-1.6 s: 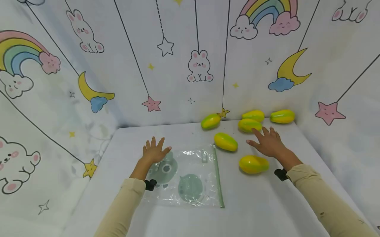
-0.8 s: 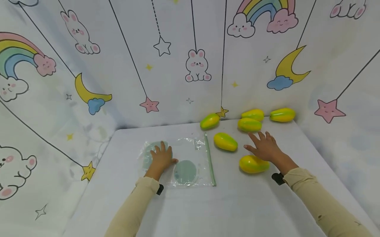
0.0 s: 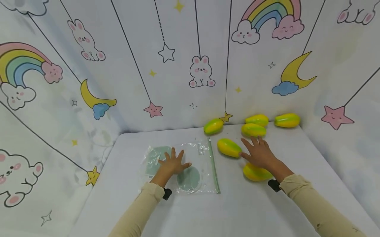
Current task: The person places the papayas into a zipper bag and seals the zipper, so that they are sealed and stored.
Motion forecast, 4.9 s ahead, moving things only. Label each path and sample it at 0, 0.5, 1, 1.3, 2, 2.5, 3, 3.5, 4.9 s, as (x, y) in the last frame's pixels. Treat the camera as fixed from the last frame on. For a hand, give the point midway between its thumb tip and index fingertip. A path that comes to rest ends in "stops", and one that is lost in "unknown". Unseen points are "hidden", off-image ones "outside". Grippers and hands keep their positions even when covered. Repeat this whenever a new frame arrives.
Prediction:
clear zipper bag with green print: (181, 167) (181, 167) (181, 167) (181, 167) (177, 163) (177, 159) (176, 160) (175, 160) (180, 160)
left hand: (188, 157) (204, 163) (218, 160) (218, 162) (206, 159) (197, 154) (195, 149) stops
right hand: (243, 147) (230, 151) (219, 154) (219, 159) (210, 165) (208, 171) (207, 172) (204, 179) (225, 162)

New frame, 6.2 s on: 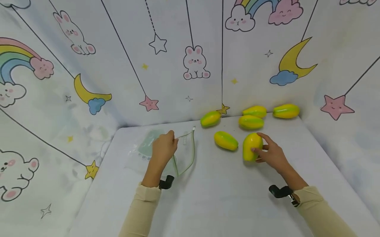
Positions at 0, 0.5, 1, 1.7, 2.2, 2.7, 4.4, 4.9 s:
clear zipper bag with green print: (161, 152) (164, 153) (166, 153) (168, 157) (166, 157) (166, 160) (168, 163) (180, 155)
yellow-green papaya: (252, 147) (250, 143) (219, 144) (196, 148) (183, 142) (170, 148) (147, 147) (146, 142)
left hand: (177, 141) (181, 142) (186, 141) (191, 144) (192, 147) (198, 154) (206, 165) (198, 147)
right hand: (256, 141) (257, 137) (225, 137) (203, 141) (191, 142) (181, 145) (165, 145) (203, 152)

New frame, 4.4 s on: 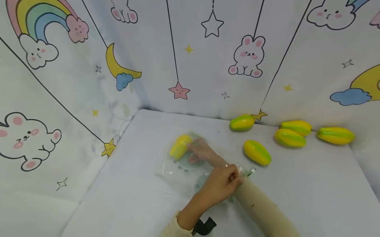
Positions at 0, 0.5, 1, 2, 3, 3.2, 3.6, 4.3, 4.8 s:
clear zipper bag with green print: (198, 168) (213, 162) (211, 160) (202, 160) (203, 163) (204, 163) (204, 163) (204, 162) (208, 163)
yellow-green papaya: (180, 147) (208, 164) stops
yellow-green papaya: (257, 153) (257, 153) (257, 153) (267, 155) (280, 142) (278, 146) (275, 150) (263, 155) (249, 160)
left hand: (243, 182) (235, 158) (222, 144) (219, 150) (227, 156) (229, 157) (230, 156) (236, 152) (243, 157)
right hand: (191, 142) (236, 162) unknown

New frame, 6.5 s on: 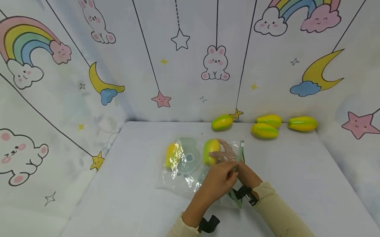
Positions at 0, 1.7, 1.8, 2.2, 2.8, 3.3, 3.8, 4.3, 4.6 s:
yellow-green papaya: (211, 153) (193, 154) stops
yellow-green papaya: (264, 131) (264, 131) (264, 131) (264, 131) (264, 131) (262, 128) (258, 131) (262, 139) (263, 140)
left hand: (240, 169) (234, 158) (231, 157) (225, 155) (226, 158) (228, 163) (229, 166) (231, 165) (233, 165)

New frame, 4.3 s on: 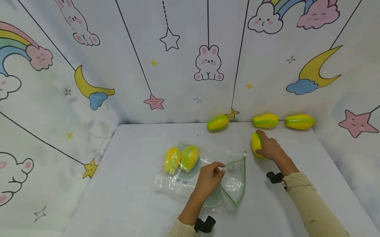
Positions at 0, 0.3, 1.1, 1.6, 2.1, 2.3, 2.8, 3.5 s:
yellow-green papaya: (258, 145) (259, 145) (266, 142) (262, 142) (258, 147) (256, 152) (246, 170) (240, 177)
left hand: (227, 170) (229, 169) (225, 161) (225, 162) (226, 162) (227, 162) (228, 162) (233, 166)
right hand: (259, 141) (260, 142) (269, 136) (267, 135) (262, 140) (260, 145) (248, 162) (242, 169)

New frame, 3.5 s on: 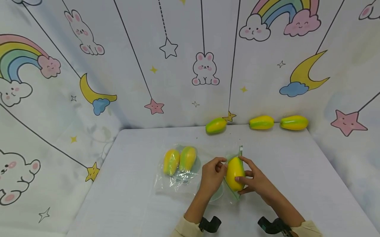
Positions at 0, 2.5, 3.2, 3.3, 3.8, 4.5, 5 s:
yellow-green papaya: (236, 174) (208, 163) (201, 162) stops
left hand: (229, 164) (233, 170) (233, 170) (233, 171) (231, 168) (227, 168) (224, 168)
right hand: (238, 167) (212, 159) (210, 160) (210, 162) (223, 168) (239, 155) (226, 139)

